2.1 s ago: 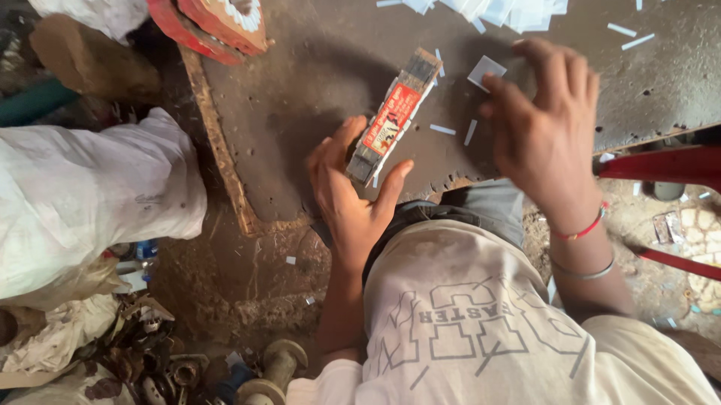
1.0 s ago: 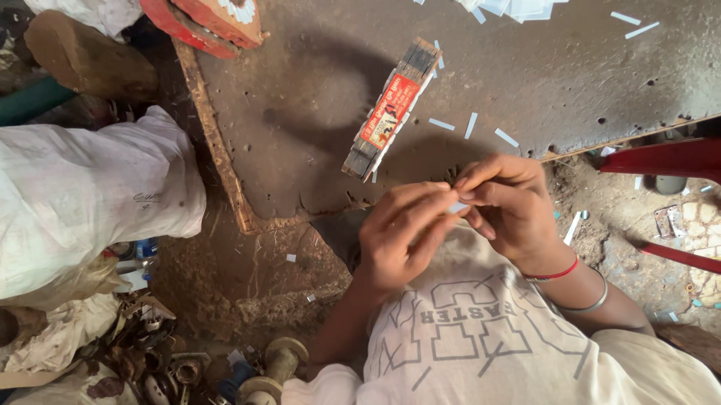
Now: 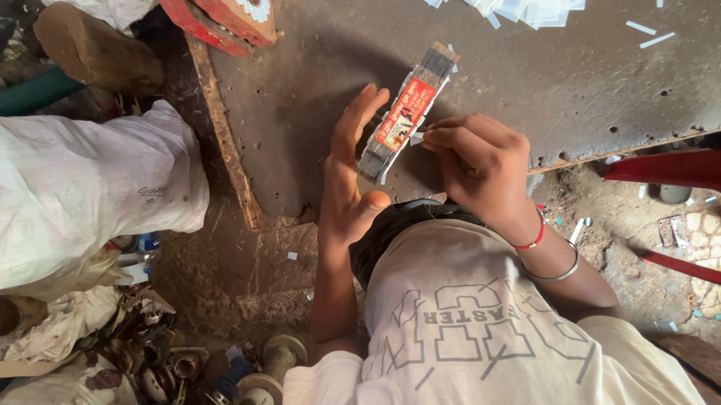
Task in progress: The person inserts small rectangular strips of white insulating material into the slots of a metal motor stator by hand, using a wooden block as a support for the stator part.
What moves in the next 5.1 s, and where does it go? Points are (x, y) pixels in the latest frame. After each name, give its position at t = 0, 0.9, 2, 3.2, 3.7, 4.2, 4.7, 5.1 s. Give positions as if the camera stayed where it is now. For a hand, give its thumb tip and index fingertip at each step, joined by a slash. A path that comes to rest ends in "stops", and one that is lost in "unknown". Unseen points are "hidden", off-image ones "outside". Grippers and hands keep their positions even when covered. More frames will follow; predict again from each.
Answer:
white insulation square: hidden hidden hidden (442, 195) (448, 212) (439, 196) (418, 138) (417, 130)
left hand: (382, 202)/(364, 98) (416, 183)/(378, 111) (399, 159)/(366, 109) (428, 200)/(429, 189) (449, 227)/(442, 213) (438, 218)/(429, 206) (364, 101)/(375, 99) (381, 103)/(391, 101)
right hand: (435, 139)/(433, 137) (418, 144)/(444, 132) (414, 142)/(427, 144) (453, 190)/(458, 177) (468, 217)/(455, 210) (447, 207)/(453, 190) (445, 153)/(427, 143) (425, 137)/(446, 121)

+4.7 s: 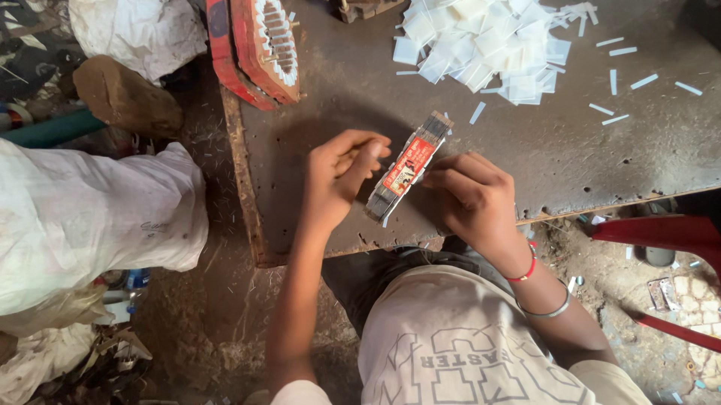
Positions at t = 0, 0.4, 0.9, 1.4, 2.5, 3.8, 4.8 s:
metal stator with red label: (409, 165) (409, 149) (408, 149) (406, 157) (412, 154) (412, 146) (412, 146)
white insulation square: hidden hidden hidden hidden hidden (469, 230) (437, 162)
white insulation square: hidden hidden hidden hidden (539, 117) (520, 136) (520, 136)
left hand: (375, 143)/(385, 141) (390, 144)/(399, 143) (391, 147)/(398, 141) (390, 151)/(397, 147) (384, 150)/(391, 146) (460, 229)/(460, 217) (351, 221)/(353, 218)
right hand: (445, 190)/(429, 181) (427, 176)/(447, 163) (425, 158)/(449, 159) (465, 144)/(468, 150) (554, 139)/(552, 128) (478, 230)/(485, 224) (452, 172)/(451, 162)

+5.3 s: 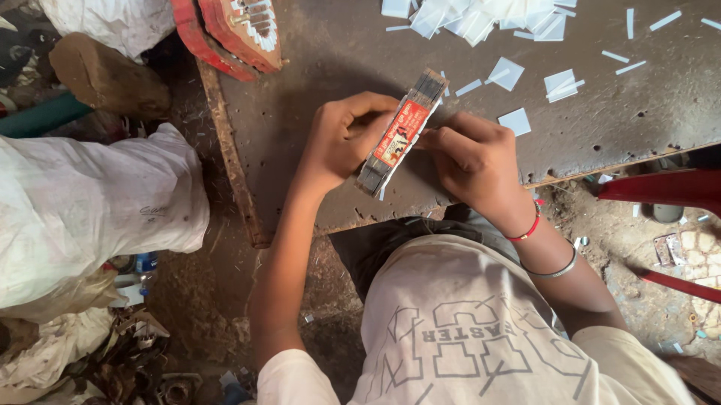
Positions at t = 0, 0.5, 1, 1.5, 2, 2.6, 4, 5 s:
white insulation square: (515, 121) (515, 121) (503, 157) (493, 187) (432, 199) (447, 227) (433, 124) hidden
white insulation square: (506, 73) (506, 73) (506, 73) (506, 73) (506, 73) (506, 73) (506, 73) (494, 115)
left hand: (387, 116)/(399, 111) (384, 116)/(398, 108) (387, 114)/(397, 110) (264, 171)/(253, 153) (425, 207)/(421, 184) (447, 235)/(445, 222) (393, 104)/(413, 102) (353, 103)/(359, 87)
right hand: (433, 146)/(427, 140) (424, 125)/(455, 123) (453, 125)/(467, 125) (497, 191)/(493, 185) (457, 203)/(452, 183) (469, 221)/(459, 215) (448, 120)/(469, 118) (468, 159)/(486, 119)

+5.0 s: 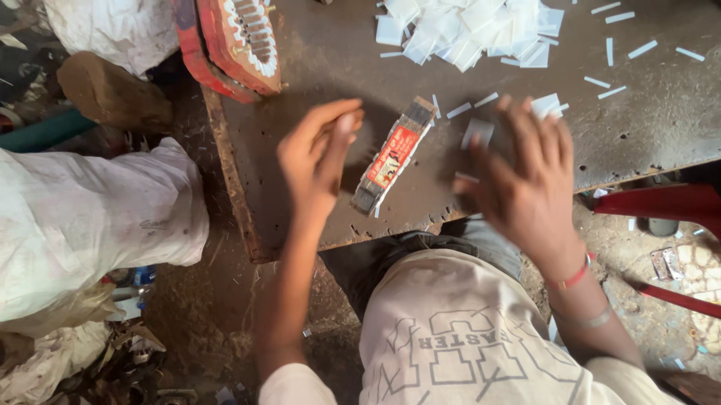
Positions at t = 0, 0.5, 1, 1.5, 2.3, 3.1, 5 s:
metal stator with red label: (393, 155) (393, 155) (393, 155) (393, 155) (397, 164) (390, 167) (269, 52)
white insulation square: (478, 134) (433, 229) (448, 242) (432, 225) (403, 190) hidden hidden
left hand: (346, 123)/(352, 108) (412, 234)/(412, 221) (441, 255)/(435, 241) (393, 245)/(378, 235) (367, 185)/(368, 139) (356, 194)/(369, 148) (223, 46)/(197, 29)
right hand: (456, 175)/(471, 137) (442, 234)/(446, 226) (456, 236)/(451, 229) (443, 235)/(445, 221) (409, 173)/(398, 169) (408, 180)/(437, 177) outside/(288, 24)

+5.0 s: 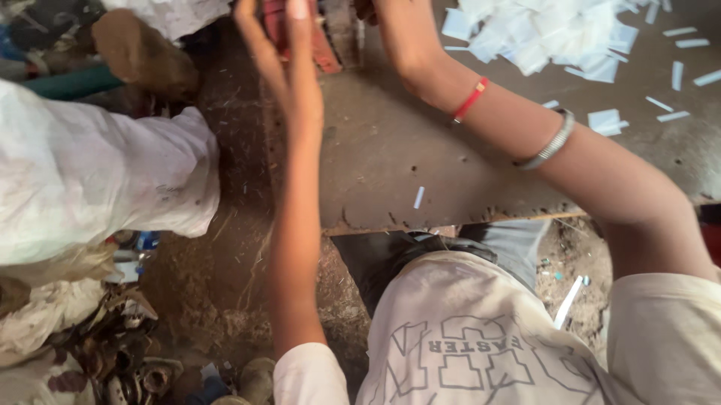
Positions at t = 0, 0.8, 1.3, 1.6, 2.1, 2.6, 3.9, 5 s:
metal stator with red label: (344, 28) (370, 46) stops
bare metal stator: hidden hidden (550, 171) (453, 149) (463, 158) (464, 148) stops
white insulation square: (605, 121) (605, 121) (605, 121) (605, 121) (572, 178) (520, 227) (457, 177) hidden
left hand: (294, 16)/outside (325, 183)/(303, 169) (520, 259)/(493, 203) (454, 218)/(441, 183) (418, 216)/(413, 172) (489, 239)/(487, 216) (399, 242)/(392, 206) (455, 211)/(425, 135)
right hand: outside/(359, 3) (659, 165)/(697, 145) (598, 184)/(587, 155) (534, 188)/(519, 164) (544, 231)/(567, 197) (549, 225)/(548, 218) (474, 183)/(477, 174) (463, 166)/(484, 165)

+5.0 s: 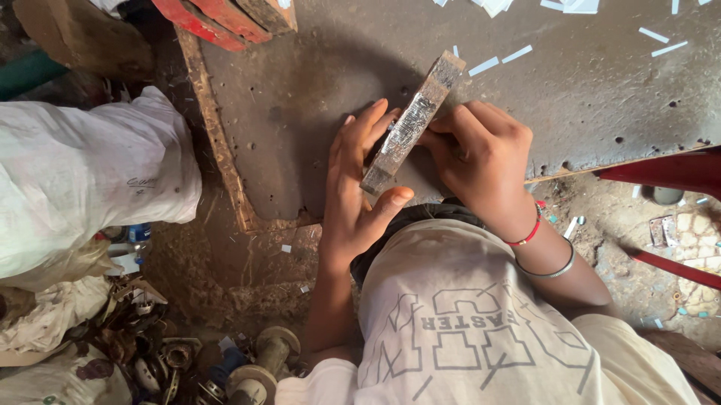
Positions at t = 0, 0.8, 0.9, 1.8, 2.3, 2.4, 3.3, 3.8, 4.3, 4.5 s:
white insulation square: hidden (468, 109) (465, 142) (445, 227) (411, 150) (409, 149) hidden hidden hidden hidden
white insulation square: hidden hidden hidden hidden hidden hidden hidden (489, 6) (530, 62) (530, 70)
left hand: (409, 190)/(372, 108) (398, 198)/(347, 158) (369, 214)/(340, 193) (452, 241)/(443, 226) (341, 214)/(327, 192) (351, 207)/(330, 159) (394, 196)/(365, 128) (410, 164)/(370, 134) (402, 178)/(360, 149) (386, 185)/(344, 162)
right hand: (422, 135)/(442, 132) (468, 157)/(474, 118) (462, 192)/(473, 161) (464, 219)/(460, 215) (421, 158)/(427, 148) (420, 152)/(421, 148) (409, 149)/(442, 144) (524, 56)/(498, 25) (533, 88)/(526, 68) (527, 89)/(540, 52)

